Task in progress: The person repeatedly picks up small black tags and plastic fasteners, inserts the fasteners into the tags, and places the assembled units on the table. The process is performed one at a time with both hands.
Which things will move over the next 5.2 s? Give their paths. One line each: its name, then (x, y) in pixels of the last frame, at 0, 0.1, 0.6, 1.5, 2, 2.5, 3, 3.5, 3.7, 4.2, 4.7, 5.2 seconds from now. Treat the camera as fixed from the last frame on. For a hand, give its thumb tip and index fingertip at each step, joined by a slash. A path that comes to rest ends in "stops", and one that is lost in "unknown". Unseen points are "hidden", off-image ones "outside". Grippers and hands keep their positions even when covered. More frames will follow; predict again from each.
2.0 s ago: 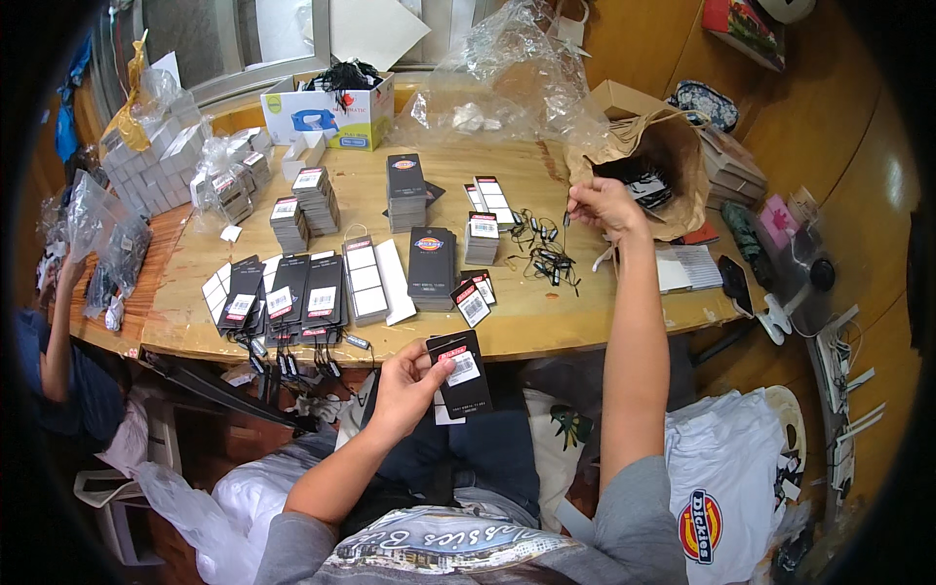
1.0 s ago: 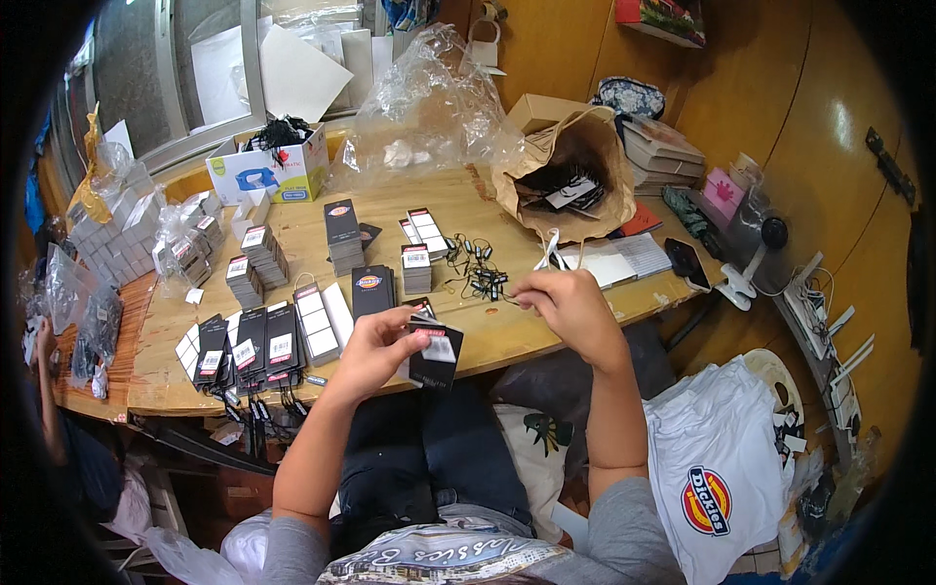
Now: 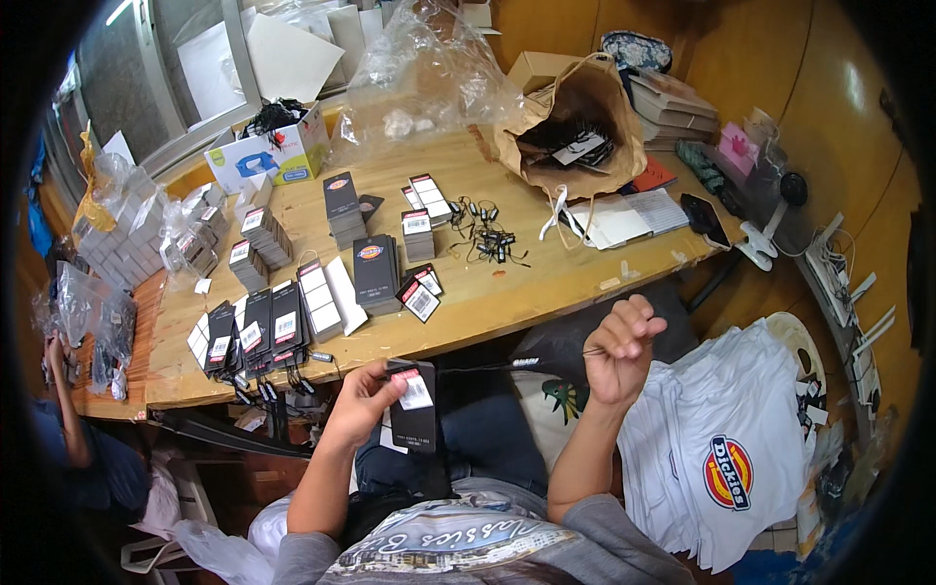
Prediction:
bunch of black tags with barcode label: (412, 405) (406, 397) (421, 366) (437, 382) (441, 379) (462, 379) (436, 386) (418, 414) (418, 417) (432, 396) (419, 419) (407, 433)
black string fastener: (522, 363) hidden hidden hidden hidden hidden hidden hidden hidden (449, 404) (440, 396) (441, 403)
left hand: (407, 384)/(412, 372) (390, 365)/(402, 355) (434, 366)/(409, 350) (433, 403)/(429, 355) (428, 396)/(427, 363) (428, 407)/(446, 375) (417, 395)/(422, 385) (420, 406)/(422, 394) (423, 400)/(423, 388) (350, 366)/(359, 363) (428, 394)/(433, 380) (432, 408)/(429, 367)
right hand: (672, 323)/(652, 322) (617, 338)/(607, 335) (458, 377)/(464, 368) (462, 364)/(470, 359) (455, 381)/(465, 374) (460, 381)/(473, 374) (439, 393)/(455, 388) (431, 407)/(446, 395) (427, 407)/(444, 393) (460, 408)/(457, 397) (450, 391)/(453, 381) (444, 400)/(446, 393)

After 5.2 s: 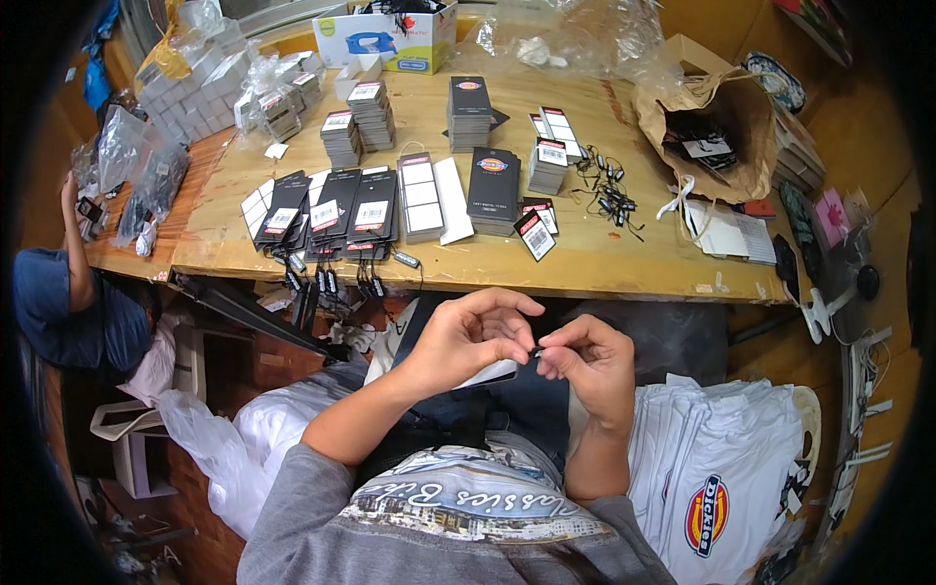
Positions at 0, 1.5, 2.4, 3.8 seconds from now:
bunch of black tags with barcode label: (490, 374) (294, 204) stops
black Dickies tag: (493, 183) (493, 183) (491, 150) (513, 296)
small barcode tag with red stripe: (535, 237) (535, 237) (535, 237) (519, 268)
left hand: (528, 355)/(537, 309) (310, 201)/(318, 186) (423, 183)/(400, 129) (494, 271)/(476, 270)
right hand: (542, 350)/(545, 343) (487, 211)/(488, 184) (504, 104)/(490, 86) (533, 273)/(543, 271)

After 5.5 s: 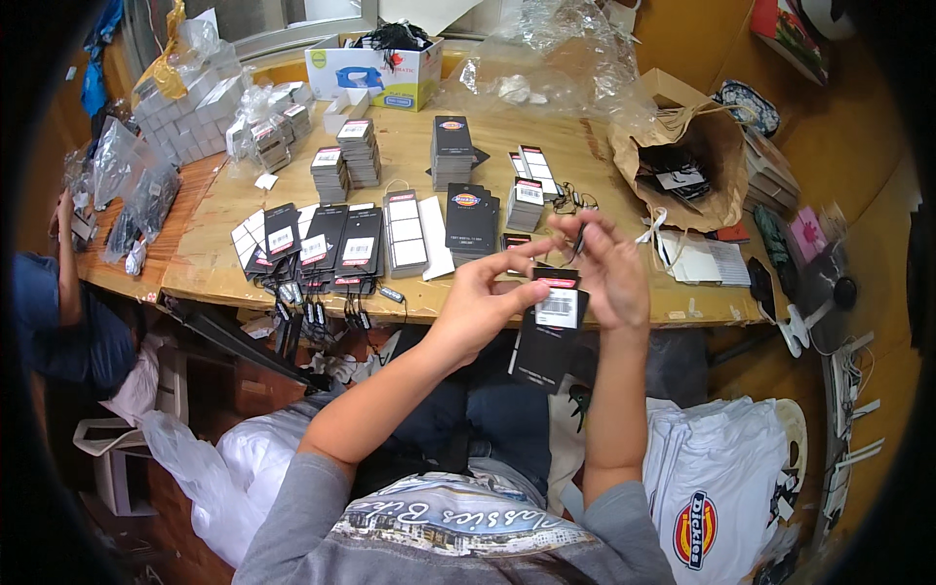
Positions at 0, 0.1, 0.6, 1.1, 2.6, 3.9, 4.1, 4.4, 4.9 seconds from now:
black Dickies tag: (547, 336) (553, 351) (502, 394) (473, 432) (469, 379) (478, 385) (480, 388) (472, 395) (448, 379)
small barcode tag with red stripe: (556, 300) (565, 314) (515, 370) (488, 414) (490, 384) hidden hidden hidden (459, 364)
black string fastener: (578, 241) (562, 269) (663, 269) (556, 376) (519, 397) hidden hidden hidden hidden
left hand: (543, 290)/(537, 281) (555, 300)/(550, 292) (509, 369)/(502, 361) (487, 416)/(501, 400) (466, 386)/(468, 367) (463, 387)/(474, 371) (461, 393)/(476, 378) (464, 395)/(476, 384) (440, 367)/(438, 364)
right hand: (590, 231)/(581, 213) (576, 253)/(565, 239) (658, 277)/(659, 261) (557, 364)/(561, 357) (495, 387)/(503, 386) (487, 391)/(497, 385) (487, 391)/(498, 386) (484, 392)/(495, 387) (477, 402)/(486, 395)

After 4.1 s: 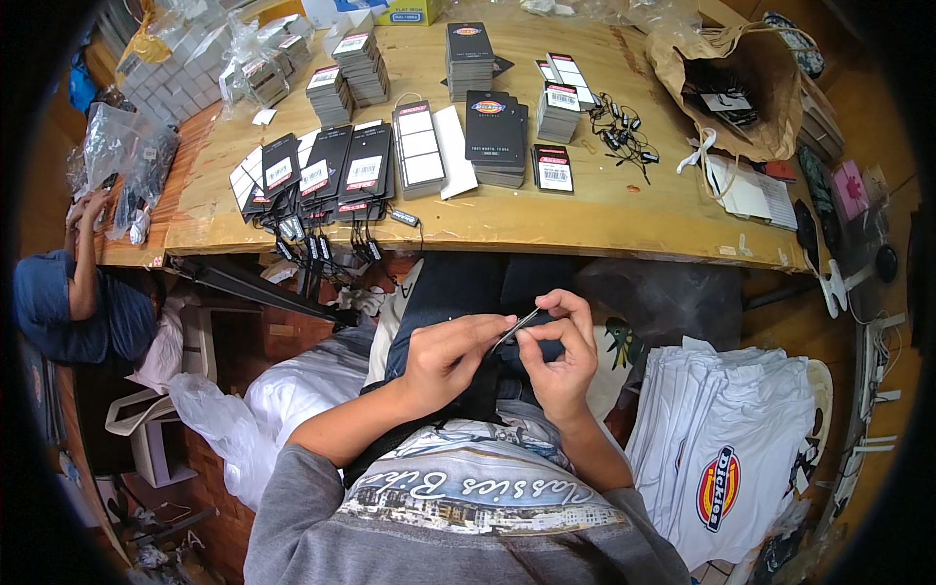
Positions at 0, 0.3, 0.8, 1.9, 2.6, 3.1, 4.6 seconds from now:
black Dickies tag: (510, 332) (501, 340) (474, 322) (486, 342) (472, 356) (472, 370) (280, 168)
small barcode tag with red stripe: hidden hidden (487, 304) hidden hidden hidden (277, 179)
black string fastener: hidden hidden hidden (507, 329) (503, 333) (495, 347) hidden
left hand: (489, 338)/(506, 322) (492, 340)/(506, 328) (465, 308)/(462, 305) (488, 327)/(494, 306) (490, 336)/(491, 302) (489, 347)/(496, 309) (254, 197)/(283, 163)
right hand: (519, 336)/(532, 330) (514, 336)/(527, 331) (507, 347)/(518, 339) (520, 325)/(516, 313) (513, 329)/(510, 319) (499, 341)/(494, 334) (498, 172)/(504, 142)

